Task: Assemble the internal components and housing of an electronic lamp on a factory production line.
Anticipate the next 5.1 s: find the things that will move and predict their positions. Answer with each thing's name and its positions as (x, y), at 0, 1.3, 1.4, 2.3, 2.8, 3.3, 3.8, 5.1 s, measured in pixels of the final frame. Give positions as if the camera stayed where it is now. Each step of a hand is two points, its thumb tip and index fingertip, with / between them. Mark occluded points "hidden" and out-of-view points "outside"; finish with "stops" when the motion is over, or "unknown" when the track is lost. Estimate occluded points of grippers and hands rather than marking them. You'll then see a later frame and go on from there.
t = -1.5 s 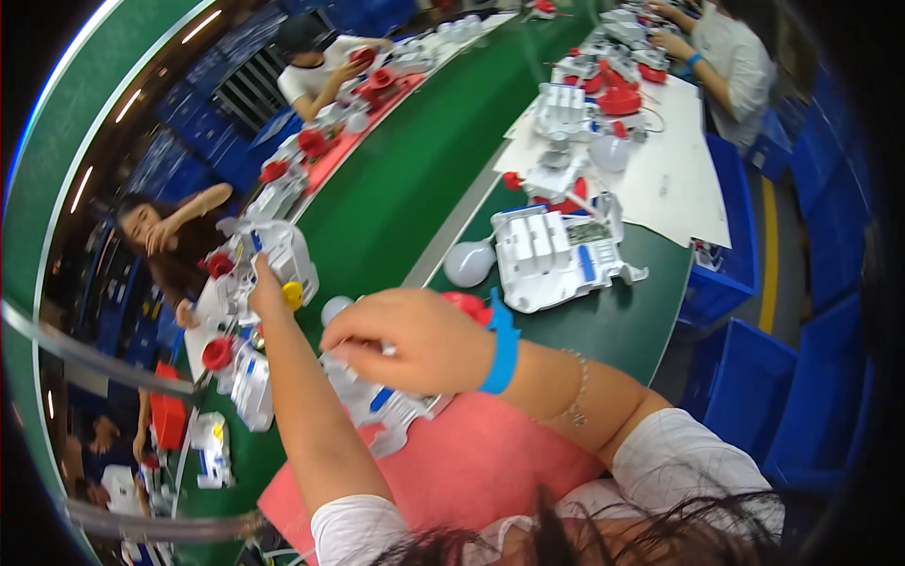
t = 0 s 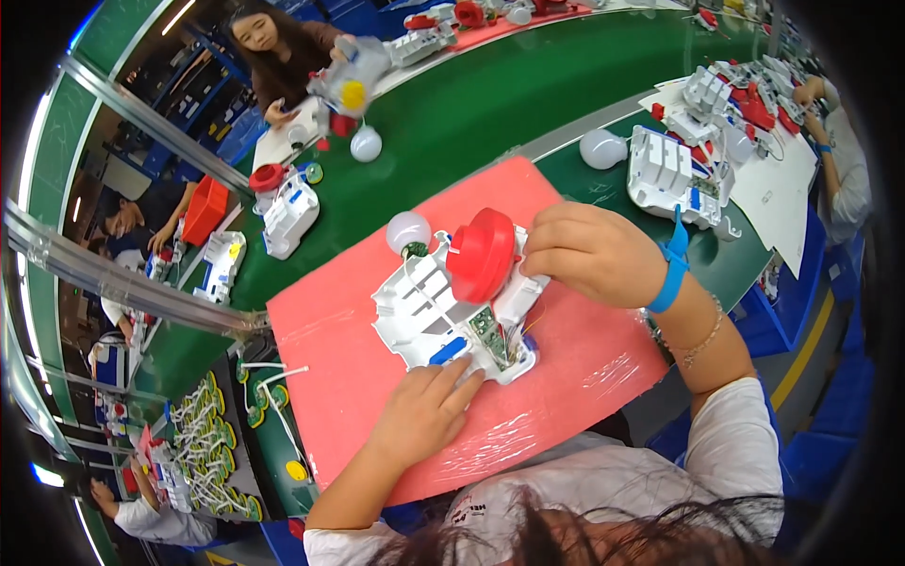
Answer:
white and blue lamp assembly with red reflector and bulb: (460, 304) (416, 361) (416, 363) (420, 359) (418, 352) (414, 347) (418, 352) (400, 366)
left hand: (458, 406)/(477, 373) (408, 407)/(353, 333) (412, 413)/(348, 343) (426, 423)/(339, 366) (443, 443)/(334, 388) (428, 433)/(332, 377) (411, 424)/(329, 364) (403, 389)/(346, 351)
right hand: (554, 271)/(533, 266) (442, 317)/(414, 305) (473, 399)/(447, 390) (482, 385)/(461, 390) (464, 375)/(469, 372) (457, 370)/(458, 361) (473, 361)/(462, 361) (446, 362)/(441, 359)

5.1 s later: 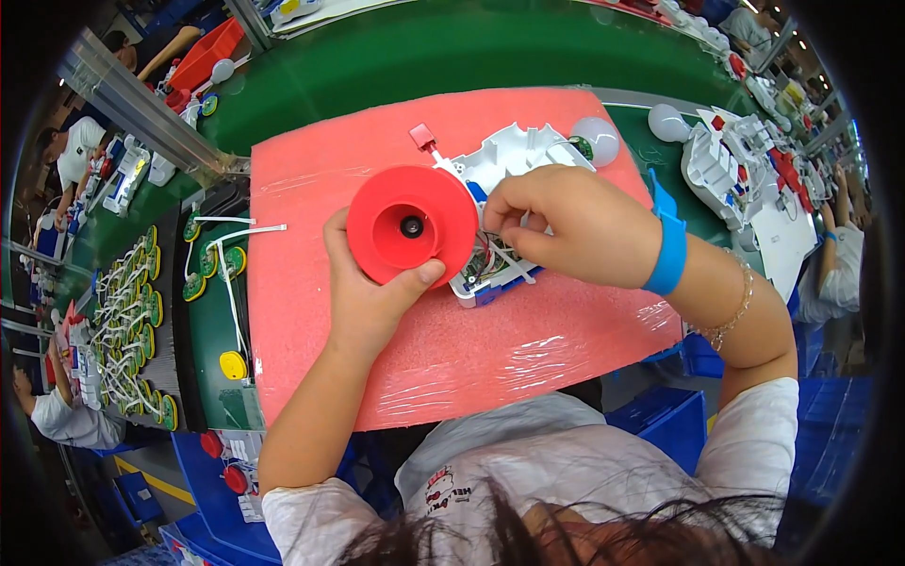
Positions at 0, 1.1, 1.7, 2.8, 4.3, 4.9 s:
white and blue lamp assembly with red reflector and bulb: (474, 219) (466, 211) (458, 207) (462, 210) (456, 211) (472, 213)
left hand: (442, 262)/(363, 204) (415, 259)/(328, 202) (411, 246)/(354, 209) (434, 269)/(367, 214) (414, 253)/(360, 208) (428, 268)/(367, 215)
right hand: (513, 239)/(502, 237) (489, 245)/(487, 241) (488, 236)/(483, 235) (498, 244)/(492, 239) (524, 249)/(502, 242) (501, 239)/(499, 238)

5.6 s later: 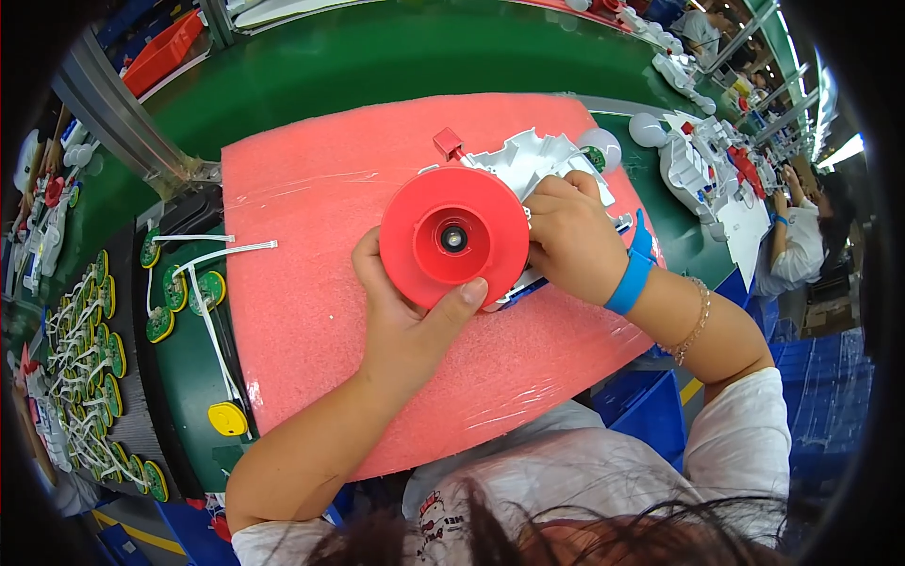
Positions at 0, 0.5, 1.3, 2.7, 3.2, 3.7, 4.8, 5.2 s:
white and blue lamp assembly with red reflector and bulb: (506, 219) (499, 221) (495, 218) (652, 260) (811, 318) hidden hidden hidden
round green and yellow LED board with white cable: (174, 287) (174, 287) (174, 287) hidden (125, 272) (534, 98) (488, 136) (471, 147)
left hand: (481, 281)/(399, 223) (486, 279)/(410, 223) (496, 283)/(421, 220) (224, 255)/(204, 220) (141, 271)/(133, 259) (564, 148)/(629, 120) (511, 163)/(534, 142) (495, 179)/(506, 157)
right hand: (526, 243)/(526, 243) (536, 242)/(534, 242) (539, 243)/(534, 235) (588, 263)/(562, 246) (626, 267)/(613, 258) (553, 265)/(544, 255) (522, 230)/(517, 231) (531, 230)/(516, 229)

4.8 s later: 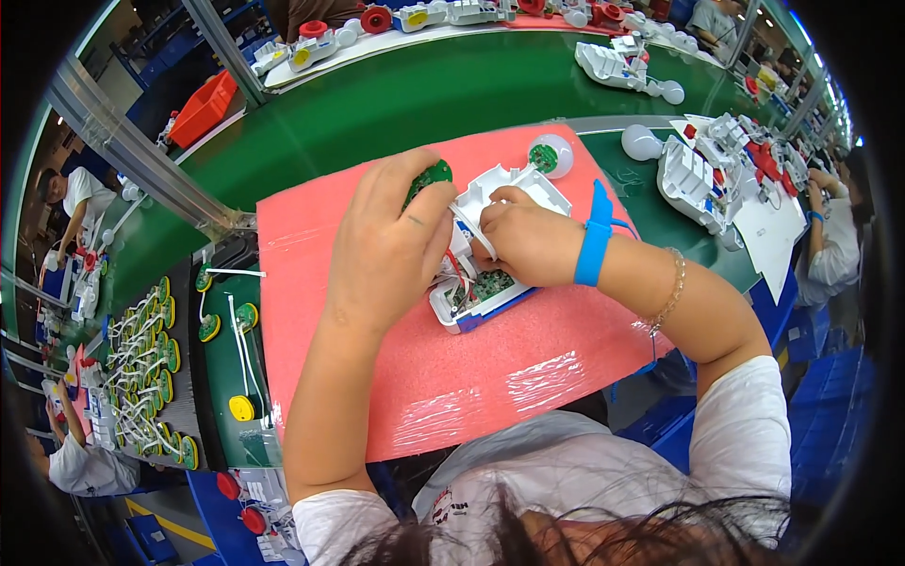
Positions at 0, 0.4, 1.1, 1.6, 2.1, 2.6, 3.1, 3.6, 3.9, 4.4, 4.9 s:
white and blue lamp assembly with red reflector and bulb: (488, 248) (578, 386) (471, 324) (393, 358) (392, 79) (366, 62) stops
white lamp assembly with red reflector, motor and bulb: (614, 65) (614, 65) (614, 65) (614, 65) (614, 65) (548, 46) (496, 165) (497, 265) (512, 250) (530, 231) (483, 252)
round green and yellow LED board with white cable: (428, 187) (423, 208) (436, 211) (414, 216) (320, 93) hidden hidden hidden hidden hidden hidden
left hand: (440, 209)/(449, 190) (431, 224)/(431, 206) (447, 229)/(449, 210) (444, 233)/(445, 212) (438, 231)/(425, 180) (443, 240)/(440, 204) (362, 189)/(378, 186) (437, 232)/(400, 185) (474, 263)/(466, 178) (455, 192)/(420, 176) (447, 193)/(412, 181)
right hand: (498, 261)/(494, 262) (506, 260)/(493, 260) (502, 260)/(497, 254) (553, 294)/(554, 257) (429, 149)/(428, 127) (525, 99)/(537, 91) (530, 274)/(531, 252) (492, 205)/(489, 176) (472, 160)/(468, 153) (494, 169)/(469, 152) (487, 263)/(488, 258)

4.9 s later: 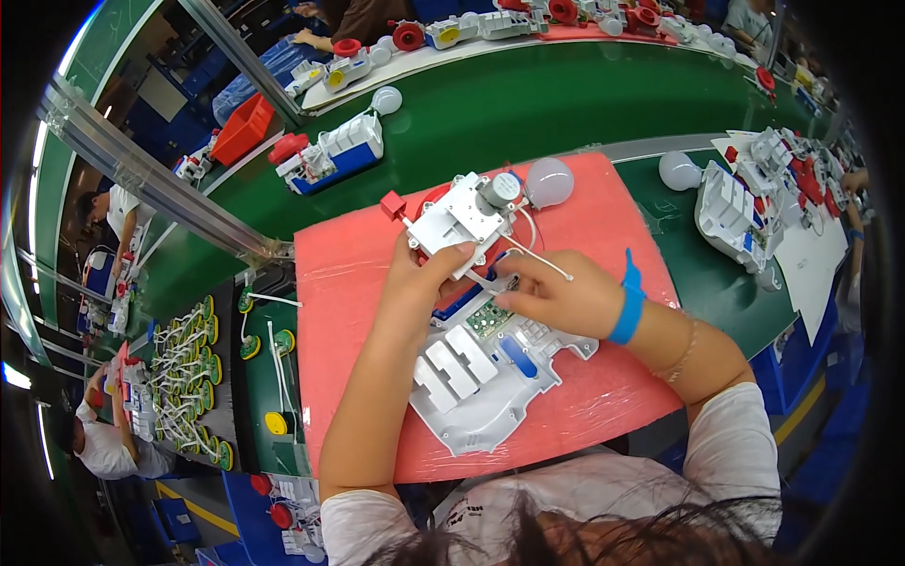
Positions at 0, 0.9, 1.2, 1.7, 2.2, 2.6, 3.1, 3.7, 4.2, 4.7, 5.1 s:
left hand: (467, 243)/(438, 223) (510, 271)/(445, 205) (515, 276)/(455, 203) (517, 278)/(461, 203) (518, 276)/(461, 211) (518, 285)/(464, 210) (516, 281)/(465, 212) (519, 286)/(467, 216) (519, 290)/(470, 218) (501, 273)/(443, 212) (513, 277)/(463, 206)
right hand: (506, 313)/(510, 304) (527, 307)/(520, 297) (533, 310)/(525, 299) (535, 313)/(522, 299) (544, 318)/(534, 310) (546, 318)/(531, 305) (561, 319)/(537, 312) (555, 324)/(542, 312) (548, 327)/(541, 317) (575, 300)/(553, 304) (531, 329)/(526, 329)

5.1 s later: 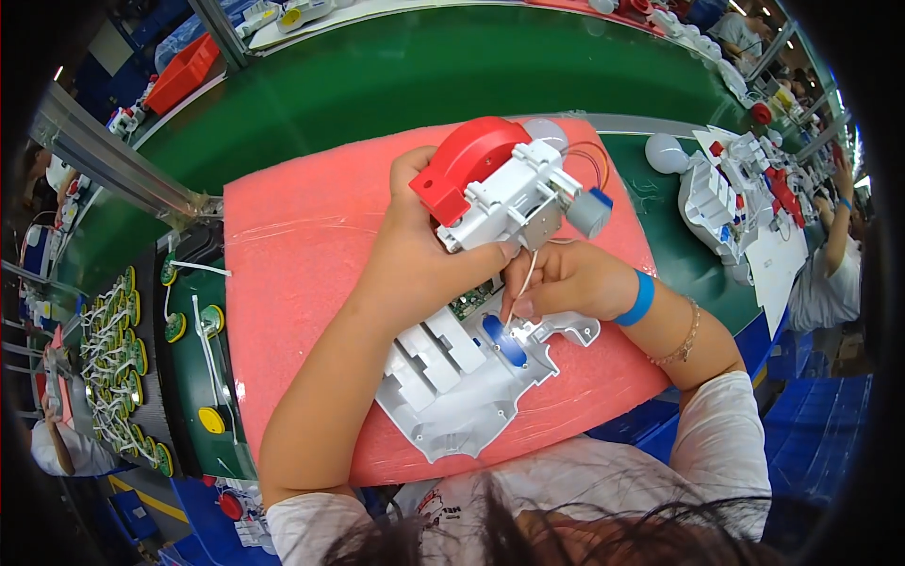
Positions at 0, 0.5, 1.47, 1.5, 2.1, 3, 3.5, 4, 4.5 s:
white lamp assembly with red reflector, motor and bulb: (474, 311) (462, 313) (464, 322) (463, 323) (458, 326) (448, 314) (449, 322) (448, 322) (439, 323)
round yellow and green LED board with white cable: (211, 419) (211, 419) (211, 419) (211, 419) (211, 419) (220, 423) (283, 417) (488, 374) (452, 390)
left hand: (505, 246)/(443, 155) (474, 238)/(404, 179) (470, 272)/(410, 190) (470, 274)/(413, 191) (474, 265)/(413, 189) (205, 347)/(199, 346) (425, 312)/(445, 285) (450, 305)/(458, 230) (407, 319)/(431, 292)
right hand: (518, 308)/(510, 308) (501, 319)/(496, 303) (516, 299)/(500, 293) (519, 299)/(502, 293) (523, 310)/(513, 298) (574, 254)/(554, 246) (476, 316)/(458, 292) (464, 301)/(458, 297) (466, 310)/(461, 304)

